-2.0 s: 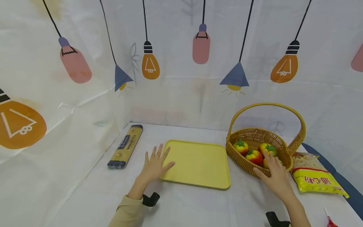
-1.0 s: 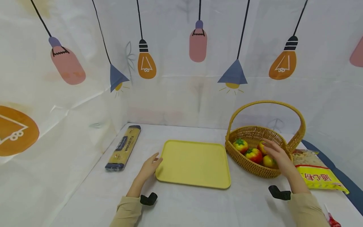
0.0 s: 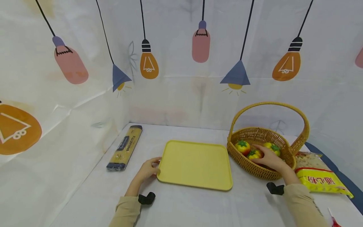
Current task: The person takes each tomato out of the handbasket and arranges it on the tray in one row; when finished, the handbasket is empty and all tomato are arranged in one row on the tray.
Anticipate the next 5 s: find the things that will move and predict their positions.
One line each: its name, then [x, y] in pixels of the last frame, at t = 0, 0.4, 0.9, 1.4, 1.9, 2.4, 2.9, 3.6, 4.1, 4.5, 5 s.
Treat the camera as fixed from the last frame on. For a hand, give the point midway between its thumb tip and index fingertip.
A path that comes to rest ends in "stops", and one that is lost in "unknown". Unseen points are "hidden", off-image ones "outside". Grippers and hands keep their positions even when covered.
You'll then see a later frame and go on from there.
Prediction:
red-yellow tomato with green top: [255, 156] [255, 155] [255, 155] [259, 149] [256, 144] [248, 143] [239, 143] [223, 144] [207, 144] [199, 146] [190, 147]
right hand: [254, 153] [253, 155] [254, 156] [260, 146] [258, 141] [250, 141] [240, 142] [223, 143] [207, 144] [198, 145] [188, 146]

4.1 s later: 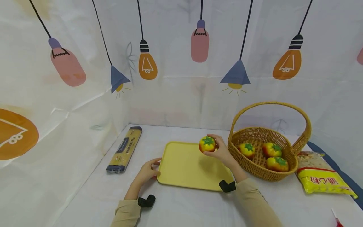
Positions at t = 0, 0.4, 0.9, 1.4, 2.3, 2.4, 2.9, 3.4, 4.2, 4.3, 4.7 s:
red-yellow tomato with green top: [207, 145] [199, 147] [190, 148] [183, 149] [176, 148] stops
right hand: [207, 145] [199, 146] [188, 147] [181, 148] [174, 147] [175, 148] [175, 147] [175, 147] [177, 145] [178, 145] [181, 144]

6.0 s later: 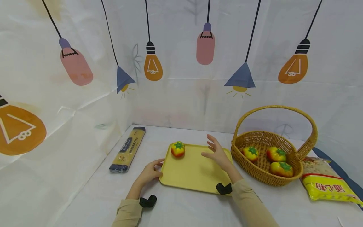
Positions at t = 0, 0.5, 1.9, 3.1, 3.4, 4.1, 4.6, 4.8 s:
right hand: [205, 145] [215, 144] [252, 142] [259, 142] [257, 143] [256, 147] stops

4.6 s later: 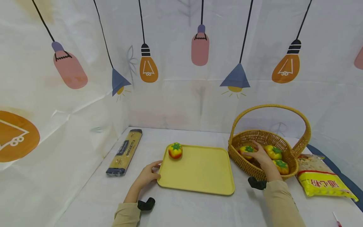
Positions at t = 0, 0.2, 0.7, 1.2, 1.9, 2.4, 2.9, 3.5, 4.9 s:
red-yellow tomato with green top: [247, 152] [247, 152] [247, 152] [247, 152] [252, 146] [253, 145] [253, 143] [249, 140] [229, 140]
right hand: [251, 148] [251, 148] [250, 150] [250, 150] [255, 143] [256, 141] [256, 140] [252, 138] [231, 138]

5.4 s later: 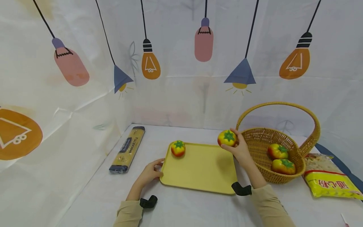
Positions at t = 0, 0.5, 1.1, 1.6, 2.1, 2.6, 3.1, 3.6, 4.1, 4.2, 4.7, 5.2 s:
red-yellow tomato with green top: [227, 139] [222, 140] [216, 140] [211, 141] [205, 143] [199, 145] [196, 147] [193, 148] stops
right hand: [229, 138] [223, 138] [216, 139] [211, 140] [205, 141] [198, 144] [195, 145] stops

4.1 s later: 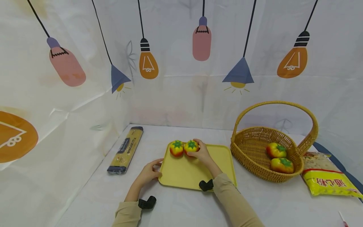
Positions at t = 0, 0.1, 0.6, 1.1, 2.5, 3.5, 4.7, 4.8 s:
right hand: [191, 147] [191, 147] [191, 147] [191, 147] [199, 142] [205, 141] [214, 140] [216, 140]

